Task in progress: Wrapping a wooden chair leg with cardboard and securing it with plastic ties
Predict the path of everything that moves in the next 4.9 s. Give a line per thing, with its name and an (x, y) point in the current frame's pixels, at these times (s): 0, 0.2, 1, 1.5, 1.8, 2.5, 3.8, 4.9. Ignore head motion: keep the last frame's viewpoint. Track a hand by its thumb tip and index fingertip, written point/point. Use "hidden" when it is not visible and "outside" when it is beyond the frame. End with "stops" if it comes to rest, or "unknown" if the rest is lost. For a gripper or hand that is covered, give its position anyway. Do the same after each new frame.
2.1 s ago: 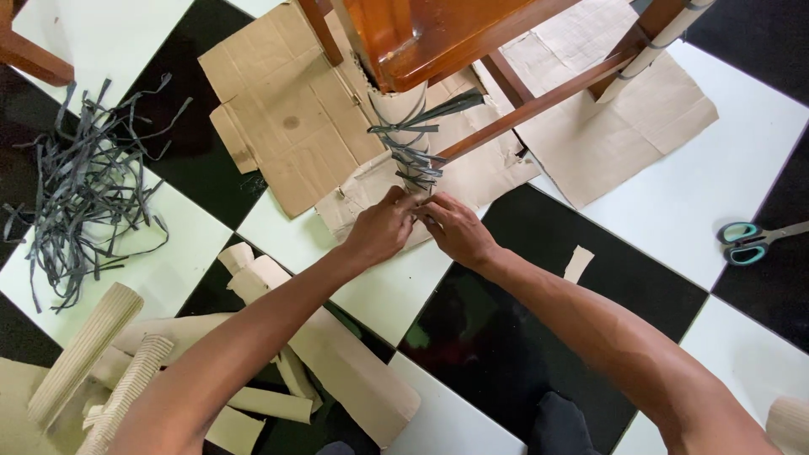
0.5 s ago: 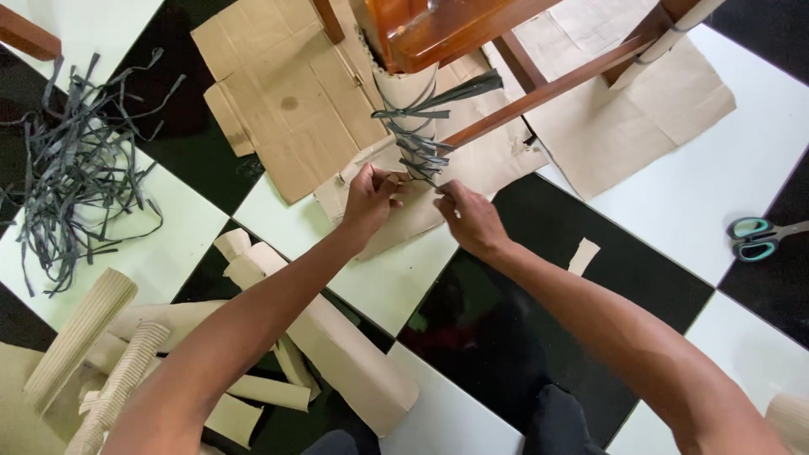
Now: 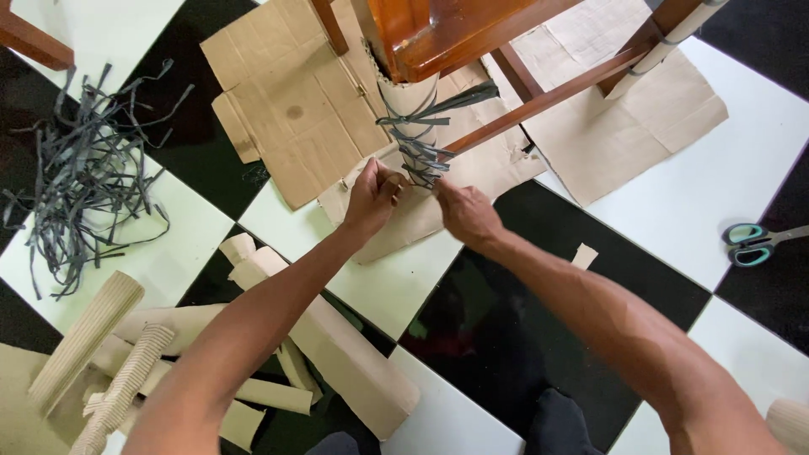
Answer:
left hand: (399, 174)/(397, 177) (403, 175)/(402, 182) (423, 195)/(420, 196) (415, 191)/(415, 194) (415, 195)/(412, 201) (416, 204)/(412, 201) (401, 192)/(402, 194) (301, 221)/(294, 211)
right hand: (438, 193)/(435, 193) (445, 191)/(441, 191) (436, 189)/(432, 192) (416, 205)/(410, 209) (418, 202)/(416, 207) (428, 197)/(420, 202) (432, 189)/(429, 192) (591, 227)/(601, 226)

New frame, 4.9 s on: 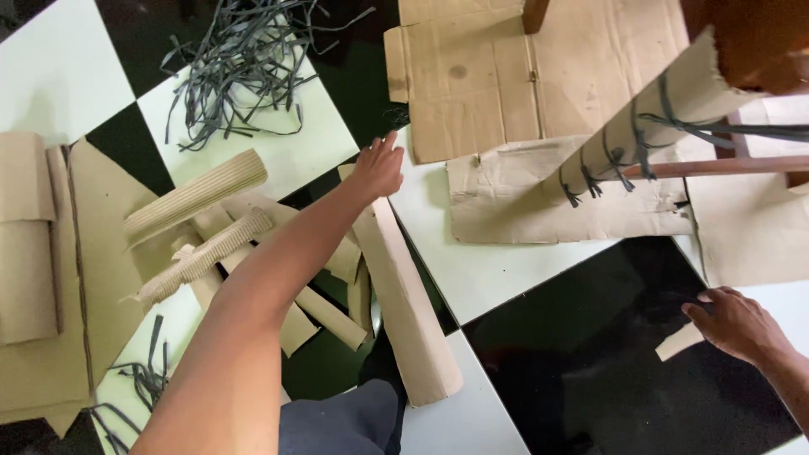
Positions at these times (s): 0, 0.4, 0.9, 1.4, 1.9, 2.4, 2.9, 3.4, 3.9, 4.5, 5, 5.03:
left hand: (394, 173)/(392, 161) (393, 170)/(393, 158) (321, 154)/(297, 123) (355, 170)/(352, 158) (386, 173)/(391, 170) (390, 191)/(390, 187) (395, 199)/(394, 200) (371, 186)/(369, 182) (417, 201)/(421, 206) (409, 212)/(412, 211) (395, 202)/(394, 205) (392, 200)/(391, 203)
right hand: (687, 305)/(695, 309) (680, 306)/(702, 334) (685, 303)/(709, 332) (682, 302)/(704, 330) (680, 302)/(701, 332) (681, 305)/(703, 334) (681, 309)/(702, 334) (679, 308)/(699, 332) stops

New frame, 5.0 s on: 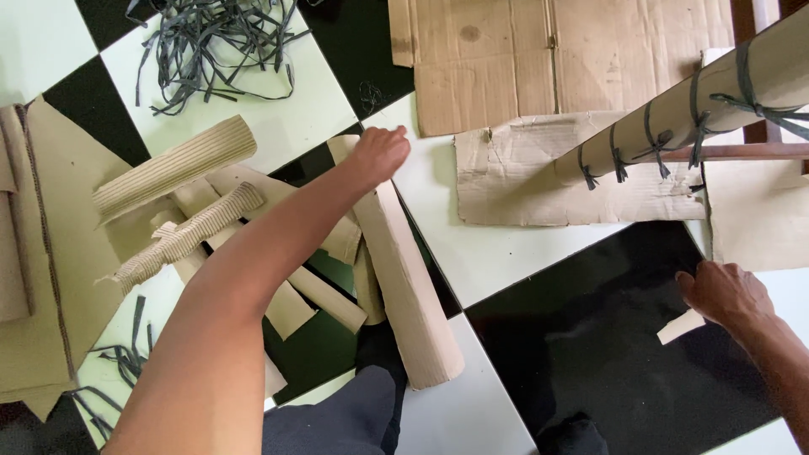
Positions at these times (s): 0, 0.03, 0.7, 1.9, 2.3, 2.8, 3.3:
left hand: (389, 154)/(387, 158) (386, 152)/(384, 155) (373, 144)/(375, 142) (368, 142)/(368, 142) (340, 125)/(335, 131) (375, 191)/(358, 167) (365, 204)/(357, 173)
right hand: (688, 277)/(703, 302) (688, 277)/(703, 303) (696, 268)/(712, 298) (687, 271)/(703, 296) (688, 270)/(703, 288) (677, 270)/(693, 289) (678, 271)/(695, 294)

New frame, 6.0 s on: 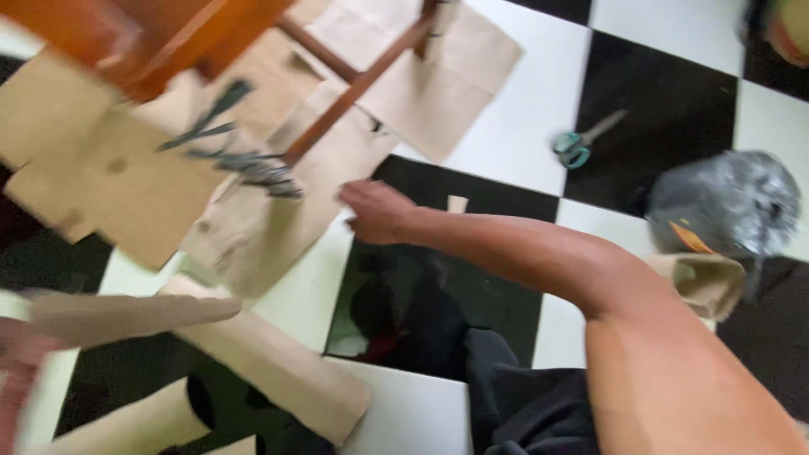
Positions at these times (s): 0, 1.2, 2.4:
curved torn cardboard piece: (126, 316) (326, 296) (265, 324)
roll of dark plastic twine: (723, 206) (747, 230) (594, 387)
left hand: (97, 344)/(103, 353) (333, 289)/(321, 274) (235, 329)/(227, 306)
right hand: (353, 223)/(345, 202) (692, 222)/(741, 222) (428, 366)/(469, 299)

